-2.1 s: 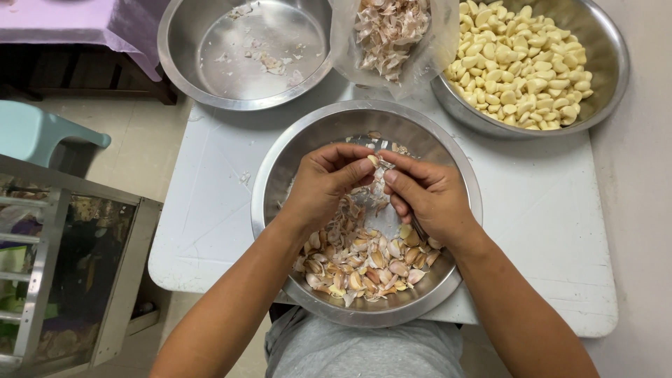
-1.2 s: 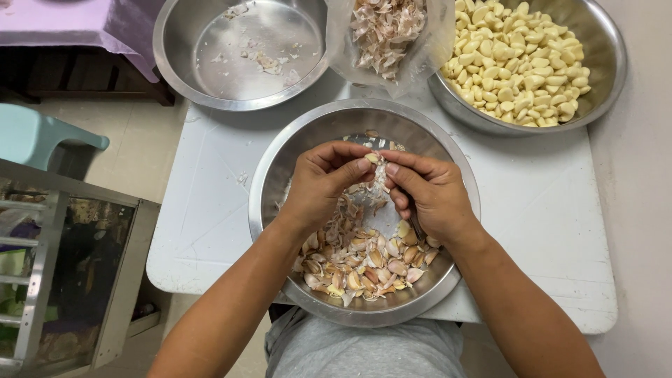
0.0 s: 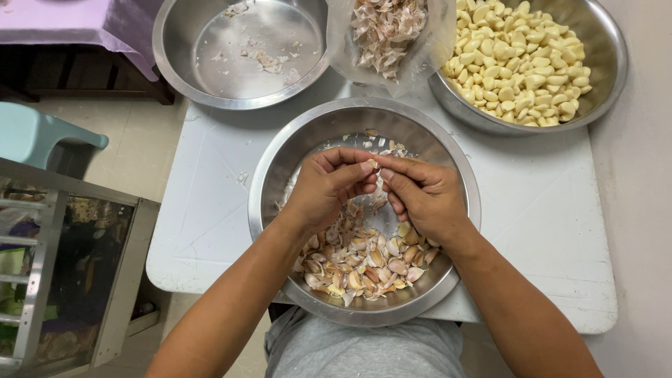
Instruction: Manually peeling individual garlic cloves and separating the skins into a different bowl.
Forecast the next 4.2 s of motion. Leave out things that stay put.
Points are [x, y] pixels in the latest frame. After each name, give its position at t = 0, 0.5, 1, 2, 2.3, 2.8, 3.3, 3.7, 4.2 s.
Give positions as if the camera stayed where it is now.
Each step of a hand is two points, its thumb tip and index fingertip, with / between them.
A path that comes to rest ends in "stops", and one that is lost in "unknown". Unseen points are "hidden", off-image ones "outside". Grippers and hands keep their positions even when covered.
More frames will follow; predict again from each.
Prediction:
small garlic clove: [373, 164] [368, 158] [373, 159] [370, 158] [370, 160] [366, 159] [498, 65] hidden hidden
left hand: [372, 165]/[371, 159] [366, 160]/[365, 152] [372, 162]/[369, 156] [365, 159]/[367, 148] [364, 160]/[368, 151] [368, 164]/[367, 151] [505, 67]/[496, 54] [427, 101]/[457, 67] [371, 186]/[378, 189]
right hand: [388, 174]/[382, 157] [390, 171]/[388, 148] [386, 175]/[380, 154] [391, 164]/[386, 146] [385, 173]/[380, 155] [391, 178]/[378, 161] [389, 196]/[386, 188] [401, 180]/[387, 173] [409, 170]/[406, 160]

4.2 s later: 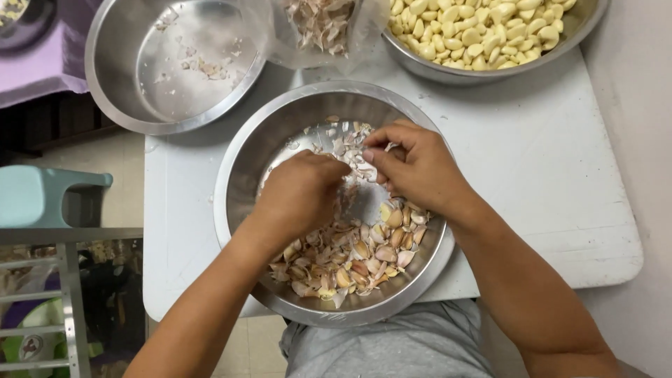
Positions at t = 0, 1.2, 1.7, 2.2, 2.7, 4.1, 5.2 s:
plump garlic clove: hidden [314, 145] [313, 146] [309, 142] [312, 143] [313, 144] [296, 142]
small paring knife: hidden hidden hidden [371, 199] [375, 206] [373, 198] [382, 191]
left hand: [337, 179]/[346, 180] [307, 147]/[319, 130] [310, 151]/[315, 134] [307, 150]/[306, 135] [308, 153]/[304, 140] [317, 155]/[310, 132] [298, 149]/[291, 131]
right hand: [368, 154]/[363, 144] [340, 143]/[324, 125] [332, 150]/[320, 133] [331, 154]/[319, 132] [332, 153]/[321, 132] [334, 151]/[321, 134] [346, 132]/[338, 116]

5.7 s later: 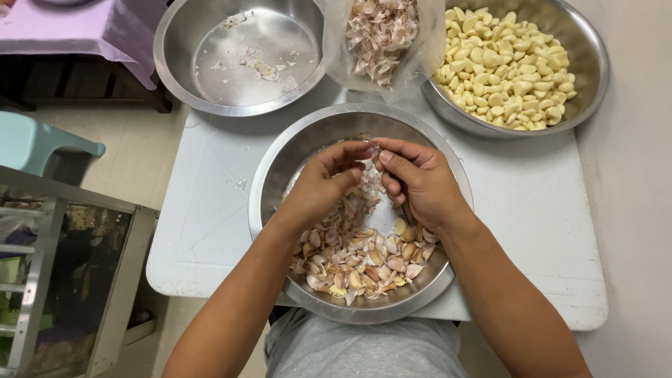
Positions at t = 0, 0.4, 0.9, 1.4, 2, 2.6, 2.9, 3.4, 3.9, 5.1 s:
plump garlic clove: [366, 153] [359, 165] [356, 152] [362, 154] [368, 153] [353, 152] [359, 154] [364, 157] [355, 153] [358, 151]
left hand: [363, 175]/[370, 146] [367, 174]/[372, 154] [354, 153]/[357, 141] [368, 161]/[360, 147] [371, 159]/[365, 146] [349, 147]/[356, 137] [353, 150]/[357, 142] [365, 155]/[363, 142] [355, 156]/[351, 143] [362, 159]/[357, 140]
right hand: [383, 154]/[375, 138] [394, 148]/[386, 133] [388, 157]/[384, 138] [375, 163]/[368, 145] [381, 160]/[371, 146] [384, 159]/[373, 149] [376, 168]/[370, 148] [382, 162]/[375, 147] [386, 161]/[380, 148] [380, 159]/[374, 146]

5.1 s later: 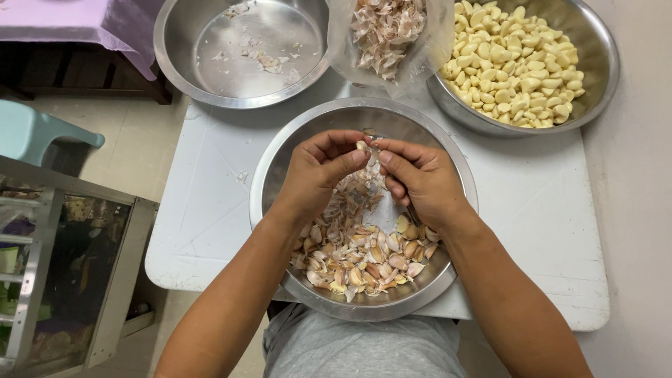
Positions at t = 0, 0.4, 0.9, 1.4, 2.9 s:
right hand: [384, 155]/[378, 141] [373, 162]/[366, 139] [381, 160]/[373, 143] [397, 146]/[393, 130] [394, 145]/[387, 131]

